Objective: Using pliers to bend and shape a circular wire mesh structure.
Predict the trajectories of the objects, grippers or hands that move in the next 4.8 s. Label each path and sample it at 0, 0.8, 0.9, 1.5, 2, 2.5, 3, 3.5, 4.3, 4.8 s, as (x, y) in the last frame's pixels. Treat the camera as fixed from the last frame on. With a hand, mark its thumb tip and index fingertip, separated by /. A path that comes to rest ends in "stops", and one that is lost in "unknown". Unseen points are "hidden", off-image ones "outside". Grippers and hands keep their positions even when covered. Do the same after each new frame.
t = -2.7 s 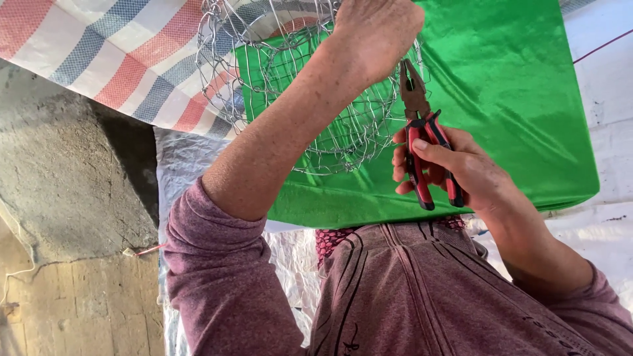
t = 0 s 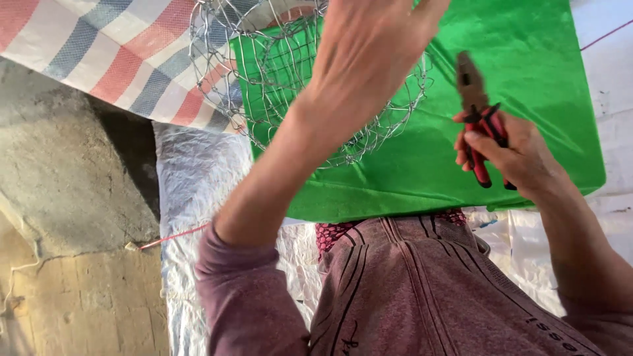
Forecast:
red and black handled pliers: (480, 115) (412, 154) (404, 162) (380, 160) (394, 152) (384, 169) (381, 169) (388, 167) (381, 153) (378, 133)
round wire mesh basket: hidden (293, 97) (294, 100) (286, 109) (277, 115) (279, 116) (280, 111) (269, 118) (279, 121) (272, 116)
right hand: (470, 137)/(458, 123) (406, 181)/(395, 167) (400, 190)/(387, 173) (389, 177)/(388, 158) (405, 165)/(401, 150) (383, 188)/(385, 183) (379, 189)/(380, 180) (383, 187)/(381, 172) (399, 176)/(395, 156) (396, 153)/(396, 138)

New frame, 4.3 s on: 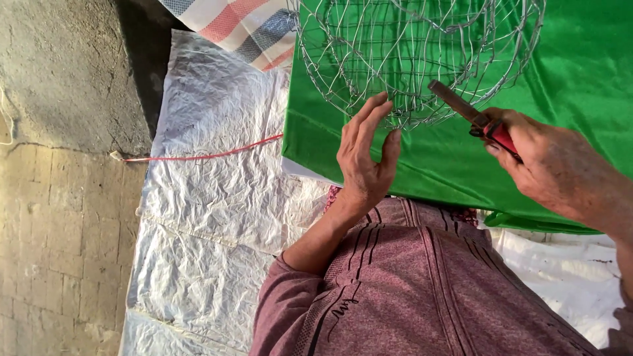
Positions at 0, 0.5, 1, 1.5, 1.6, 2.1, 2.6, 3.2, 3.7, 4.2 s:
red and black handled pliers: (483, 123) (496, 98) (488, 87) (490, 83) (489, 83) (493, 93) (490, 92) (491, 108) (491, 101) (484, 112)
left hand: (398, 130)/(388, 103) (405, 127)/(401, 113) (415, 123)/(409, 95) (420, 102)/(416, 112) (420, 99)/(413, 116) (423, 100)/(426, 99) (421, 100)/(424, 108) (425, 106)/(426, 105) stops
right hand: (496, 152)/(498, 130) (510, 125)/(515, 109) (511, 113)/(515, 95) (522, 98)/(520, 77) (519, 94)/(520, 80) (515, 122)/(522, 102) (516, 110)/(518, 91) (514, 134)/(513, 105) (514, 112)/(511, 94) (508, 129)/(501, 104)

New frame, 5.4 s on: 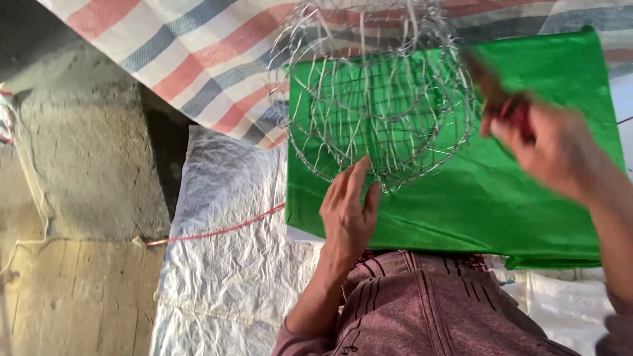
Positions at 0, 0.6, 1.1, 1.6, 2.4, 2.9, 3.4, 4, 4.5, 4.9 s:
red and black handled pliers: (500, 102) (480, 25) (483, 36) (528, 91) (495, 170) (505, 176) (446, 185) (412, 196) (399, 186) (397, 189)
round wire mesh basket: (374, 94) (370, 103) (371, 107) (379, 107) (403, 111) (390, 114) (385, 113) (387, 111) stops
left hand: (376, 180)/(364, 158) (327, 145)/(312, 129) (300, 140)/(322, 148) (226, 59)/(268, 66) unknown
right hand: (498, 130)/(492, 121) (470, 45)/(466, 37) (470, 41)/(468, 33) (502, 113)/(497, 101) (474, 187)/(472, 168) (491, 196)/(495, 169) (453, 219)/(438, 191) (432, 219)/(402, 201) (417, 212)/(393, 199) (409, 214)/(388, 195)

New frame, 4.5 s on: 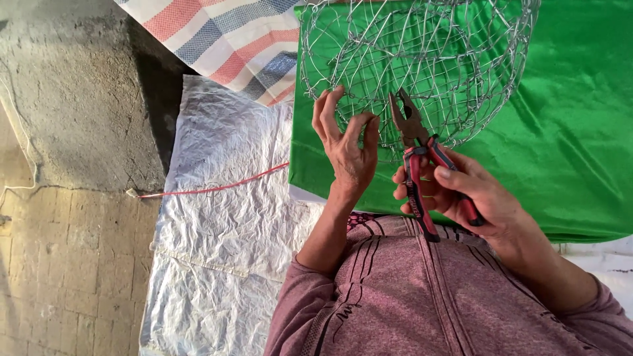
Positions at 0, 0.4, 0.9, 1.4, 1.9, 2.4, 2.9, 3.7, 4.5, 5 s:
red and black handled pliers: (419, 148) (417, 151) (416, 149) (436, 146) (448, 133) (467, 152) (439, 158) (436, 154) (438, 145) (437, 136)
left hand: (377, 117)/(374, 119) (380, 120)/(372, 124) (379, 119)/(372, 126) (379, 117)/(372, 123) (380, 118)/(373, 124) (375, 124)/(371, 117) (390, 122)/(392, 116) (403, 119)/(403, 114) (405, 109)/(402, 103) (402, 107)/(402, 101)
right hand: (437, 177)/(410, 162) (429, 179)/(404, 158) (418, 180)/(407, 159) (442, 181)/(423, 165) (456, 164)/(444, 158) (477, 188)/(450, 166) (451, 188)/(427, 169) (439, 182)/(431, 167) (446, 174)/(427, 158) (444, 164)/(434, 154)

